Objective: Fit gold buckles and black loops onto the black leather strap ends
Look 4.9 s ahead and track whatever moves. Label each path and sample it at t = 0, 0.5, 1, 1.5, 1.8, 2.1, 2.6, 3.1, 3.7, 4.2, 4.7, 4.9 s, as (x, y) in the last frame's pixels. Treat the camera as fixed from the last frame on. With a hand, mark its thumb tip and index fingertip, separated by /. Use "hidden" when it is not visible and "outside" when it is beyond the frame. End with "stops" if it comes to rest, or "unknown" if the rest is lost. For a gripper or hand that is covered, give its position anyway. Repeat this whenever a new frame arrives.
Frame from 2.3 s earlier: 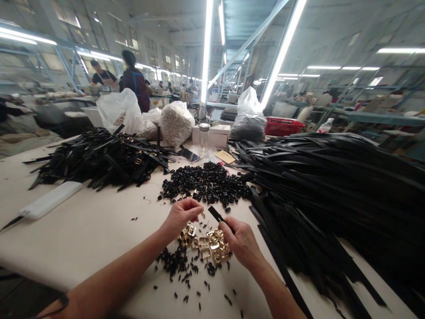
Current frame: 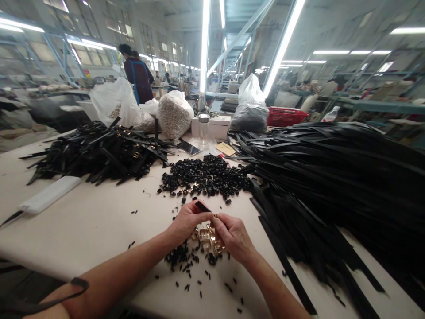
black leather strap: (210, 213) (211, 211) (215, 214) (213, 216) (211, 217) (214, 221) (215, 232) (212, 224) (221, 196) (222, 191) (226, 187) (224, 188)
gold buckle: (214, 215) (215, 215) (217, 216) (215, 219) (215, 221) (213, 222) (212, 222) (215, 222) (212, 209) (214, 212) (223, 211) (226, 210)
left hand: (214, 215)/(208, 214) (215, 213)/(213, 213) (214, 215)/(220, 212) (207, 209)/(220, 214) (200, 203)/(217, 215) (212, 219)/(219, 213) (214, 230)/(212, 220) (209, 225)/(210, 227) (213, 211)/(212, 212) (218, 214)/(215, 217) (217, 217)/(219, 218) (191, 187)/(191, 190)
right hand: (213, 219)/(217, 233) (215, 217)/(220, 233) (218, 217)/(223, 233) (217, 219)/(221, 235) (218, 220)/(221, 238) (218, 220)/(218, 236) (216, 225)/(226, 239) (220, 221)/(228, 230) (212, 219)/(210, 207) (217, 213)/(210, 206) (223, 210)/(219, 212) (228, 207)/(225, 215)

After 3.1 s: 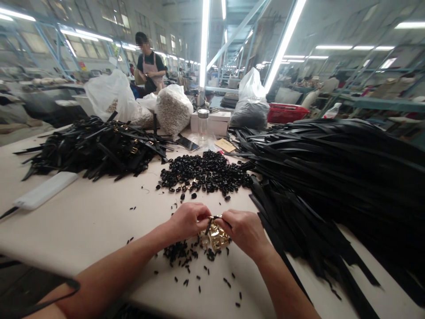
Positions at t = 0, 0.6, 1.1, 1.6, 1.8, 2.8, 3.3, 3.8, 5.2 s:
black leather strap: (212, 220) (221, 192) (222, 187) (226, 183) (224, 184) (224, 183) (224, 178) (220, 183) (220, 185)
gold buckle: (214, 218) (211, 205) (214, 208) (223, 207) (226, 206) hidden hidden hidden hidden
left hand: (208, 221)/(209, 223) (213, 207)/(212, 208) (218, 210)/(214, 213) (217, 213)/(219, 214) (190, 183)/(191, 186) (209, 240)/(212, 237) (181, 201)/(181, 203) (173, 194)/(172, 195) (195, 202)/(190, 204)
right hand: (220, 217)/(228, 225) (212, 215)/(210, 203) (216, 209)/(209, 202) (222, 206)/(218, 208) (228, 203)/(225, 211) (229, 202)/(226, 209) (229, 202)/(228, 207) (226, 204)/(225, 210) (223, 206)/(221, 212)

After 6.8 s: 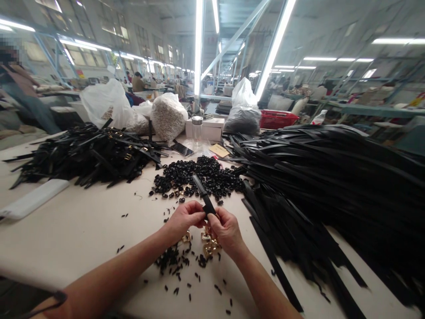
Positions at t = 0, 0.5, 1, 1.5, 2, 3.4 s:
left hand: (209, 214)/(205, 214) (208, 217)/(206, 214) (203, 206)/(200, 209) (202, 207)/(200, 204) (201, 214)/(202, 210) (205, 218)/(207, 214)
right hand: (207, 214)/(210, 221) (210, 210)/(208, 216) (211, 212)/(210, 217) (207, 215)/(207, 222) (206, 219)/(208, 226) (202, 218)/(198, 217)

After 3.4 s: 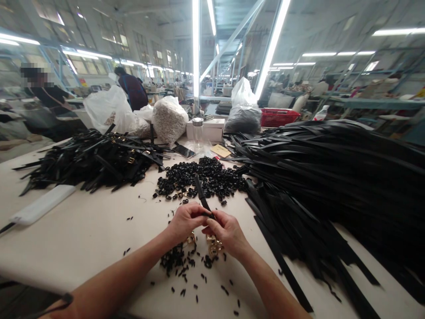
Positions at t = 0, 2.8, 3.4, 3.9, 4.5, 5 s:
black leather strap: (203, 198) (70, 121) hidden hidden hidden hidden
black leather strap: hidden hidden (267, 238) (275, 255) (218, 221) (211, 220)
left hand: (209, 218)/(211, 215) (97, 143)/(97, 140) (190, 197)/(191, 191) (192, 202)/(193, 197) (197, 205)/(202, 205) (198, 206)/(200, 203)
right hand: (206, 219)/(202, 218) (231, 204)/(232, 194) (262, 208)/(260, 213) (279, 258)/(286, 266) (234, 233)/(232, 240) (208, 226)/(205, 217)

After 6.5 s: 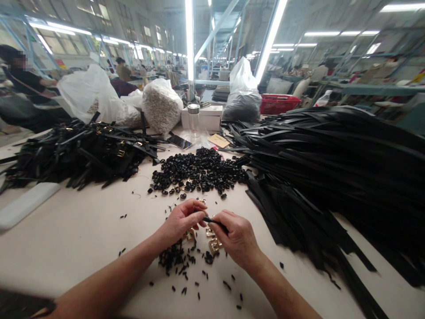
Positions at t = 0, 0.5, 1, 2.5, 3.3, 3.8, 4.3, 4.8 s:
black leather strap: (216, 223) (218, 221) (214, 218) (238, 201) (238, 201) (230, 218) (228, 218) (224, 219)
small black loop: hidden hidden hidden hidden (220, 194) (211, 204) (211, 207) (208, 210)
left hand: (206, 213)/(205, 213) (204, 214)/(205, 217) (203, 208)/(200, 213) (213, 196)/(213, 198) (221, 192)/(220, 196) (210, 204)/(206, 206) (209, 206)/(206, 206) (211, 209)/(207, 205)
right hand: (210, 222)/(211, 228) (215, 219)/(216, 225) (213, 222)/(209, 214) (241, 203)/(242, 207) (237, 201)/(237, 204) (224, 212)/(221, 214) (221, 213)/(220, 218) (218, 217)/(216, 221)

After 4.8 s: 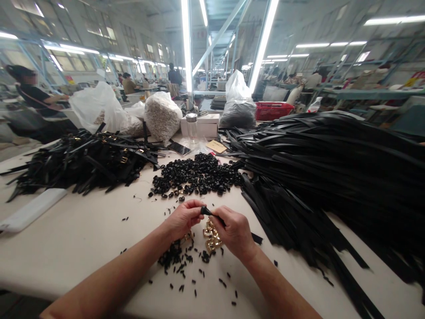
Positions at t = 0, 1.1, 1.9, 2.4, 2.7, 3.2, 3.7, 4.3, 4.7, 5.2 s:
black leather strap: (219, 219) (215, 216) (219, 218) (213, 216) (215, 215) (215, 216) (226, 206) (223, 208) (219, 215) (219, 215)
gold buckle: hidden hidden hidden hidden hidden hidden (209, 225) (202, 207) stops
left hand: (206, 209)/(203, 206) (208, 212)/(205, 214) (207, 217)/(207, 216) (205, 212)/(204, 213) (204, 209)/(200, 211) (206, 210)/(204, 212) (206, 235)/(207, 234) (201, 207)/(203, 200) (203, 205)/(203, 197) (203, 202)/(204, 200)
right hand: (213, 216)/(211, 220) (209, 217)/(211, 220) (210, 218)/(210, 219) (210, 216)/(218, 227) (210, 216)/(209, 209) (211, 216)/(209, 213) (224, 205)/(224, 207) (222, 207)/(221, 210) (215, 213)/(214, 215) (214, 213)/(212, 215)

